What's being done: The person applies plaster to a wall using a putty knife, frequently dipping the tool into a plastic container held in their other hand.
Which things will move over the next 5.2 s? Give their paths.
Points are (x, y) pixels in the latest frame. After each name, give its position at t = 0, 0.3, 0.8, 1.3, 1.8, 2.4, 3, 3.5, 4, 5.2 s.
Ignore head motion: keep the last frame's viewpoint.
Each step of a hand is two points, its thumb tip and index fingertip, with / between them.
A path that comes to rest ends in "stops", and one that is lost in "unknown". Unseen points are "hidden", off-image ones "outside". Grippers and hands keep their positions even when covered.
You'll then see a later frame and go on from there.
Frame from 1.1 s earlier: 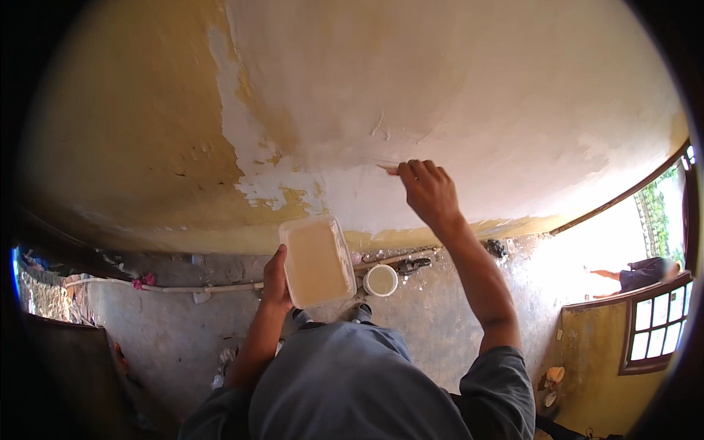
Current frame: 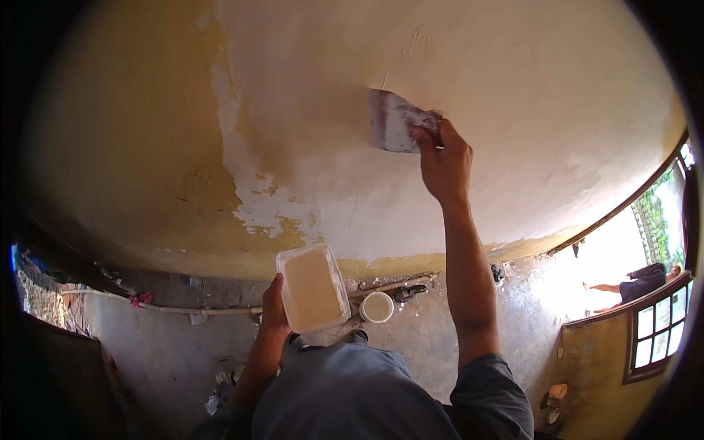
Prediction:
rectangular plastic plaster container: (312, 288) (310, 288) (326, 285) (336, 288) (329, 290) (324, 291) (322, 286) (324, 286) (334, 276) (354, 274)
plaster-smeared red putty knife: (400, 122) (397, 82) (446, 52) (366, 5) (403, 141) (373, 207) (389, 152) (364, 146) (413, 168) (413, 198)
left hand: (281, 272)/(304, 268) (276, 273)/(295, 266) (295, 270)/(317, 264) (304, 276)/(323, 271) (297, 275)/(317, 271) (291, 279)/(309, 273) (292, 270)/(309, 262) (294, 270)/(308, 264) (306, 260)/(320, 254) (328, 253)/(347, 250)
right hand: (431, 128)/(439, 125) (431, 92)/(440, 89) (466, 55)/(470, 58) (388, 7)/outside (406, 140)/(398, 131) (369, 234)/(367, 218) (372, 187)/(375, 170) (382, 157)/(387, 153) (422, 182)/(429, 187) (422, 205)/(429, 212)

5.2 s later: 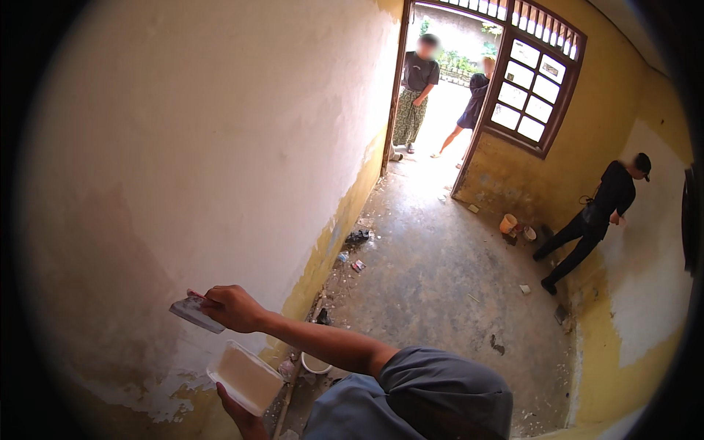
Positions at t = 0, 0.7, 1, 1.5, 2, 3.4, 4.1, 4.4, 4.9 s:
rectangular plastic plaster container: (245, 377) (244, 373) (239, 370) (240, 352) (244, 356) (406, 314) (342, 356) (280, 387) (269, 411)
plaster-smeared red putty knife: (196, 311) (208, 320) (221, 345) (240, 330) (246, 338) (413, 302) (338, 344) (269, 381) (263, 399)
left hand: (215, 385)/(226, 369) (211, 377)/(222, 361) (206, 370)/(214, 352) (214, 351)/(223, 331) (213, 354)/(231, 340) (390, 304)/(398, 297) (312, 359)/(318, 355) (257, 401)/(260, 393) (247, 424)/(250, 406)
right hand: (205, 309)/(215, 307) (216, 316)/(219, 310) (222, 339)/(211, 325) (235, 322)/(230, 309) (242, 334)/(243, 310) (476, 368)/(475, 370) (343, 324)/(335, 320) (270, 355)/(272, 361) (288, 366)/(286, 369)

